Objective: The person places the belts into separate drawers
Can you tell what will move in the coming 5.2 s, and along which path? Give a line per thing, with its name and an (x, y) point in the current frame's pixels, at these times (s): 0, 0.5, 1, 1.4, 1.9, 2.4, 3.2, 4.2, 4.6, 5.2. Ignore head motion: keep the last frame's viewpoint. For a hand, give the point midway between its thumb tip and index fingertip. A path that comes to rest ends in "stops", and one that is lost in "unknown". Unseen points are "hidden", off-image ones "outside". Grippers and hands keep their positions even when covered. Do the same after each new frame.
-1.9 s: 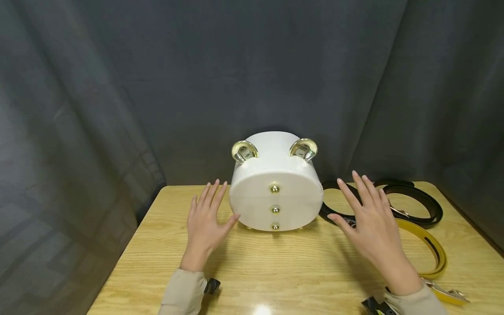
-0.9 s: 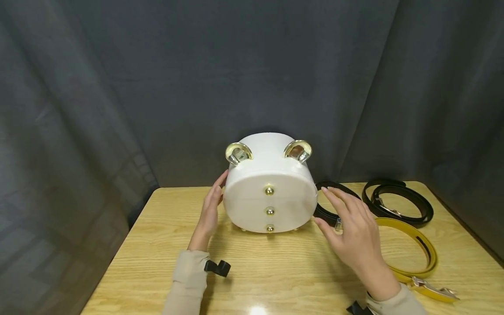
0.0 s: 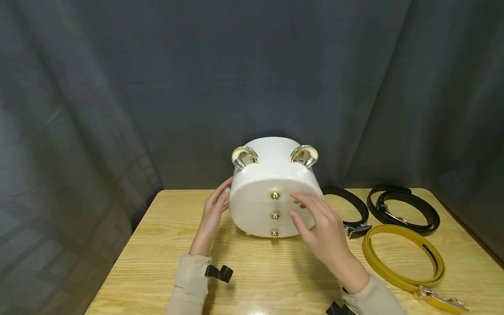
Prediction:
white top drawer with gold knob: (275, 191) (275, 191) (274, 191) (274, 193) (275, 199) (276, 202) (276, 209) (276, 216) (277, 221) (278, 222)
right hand: (293, 204) (279, 200) (276, 198) (277, 202) (277, 213) (277, 219) (278, 229) (277, 241) (278, 249) (283, 251)

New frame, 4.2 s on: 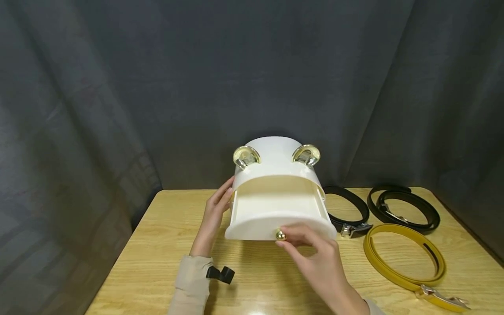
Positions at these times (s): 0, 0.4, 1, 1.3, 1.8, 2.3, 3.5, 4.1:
right hand: (281, 241) (281, 249) (287, 251) (290, 253) (305, 259) (325, 264) (375, 260) (389, 258)

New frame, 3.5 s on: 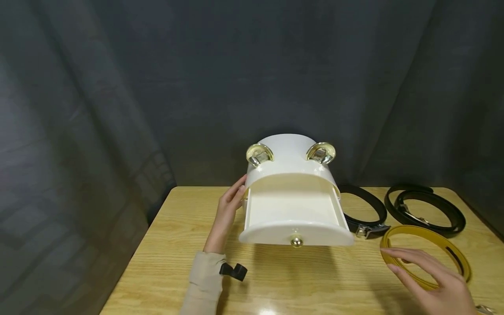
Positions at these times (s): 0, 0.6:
right hand: (393, 263) (408, 261)

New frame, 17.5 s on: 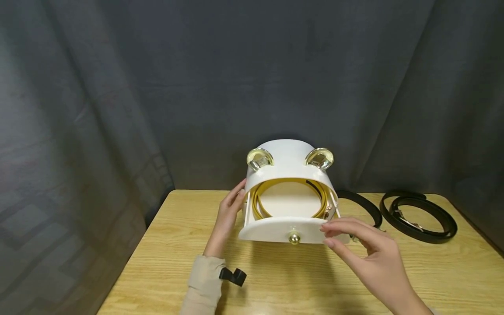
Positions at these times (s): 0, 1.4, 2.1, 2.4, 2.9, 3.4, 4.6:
white top drawer with gold knob: (293, 221) (293, 220) (292, 219) (292, 216) (292, 213) (291, 209) (290, 199)
right hand: (330, 239) (298, 246) (298, 242) (297, 238) (298, 231) (297, 227) (295, 211)

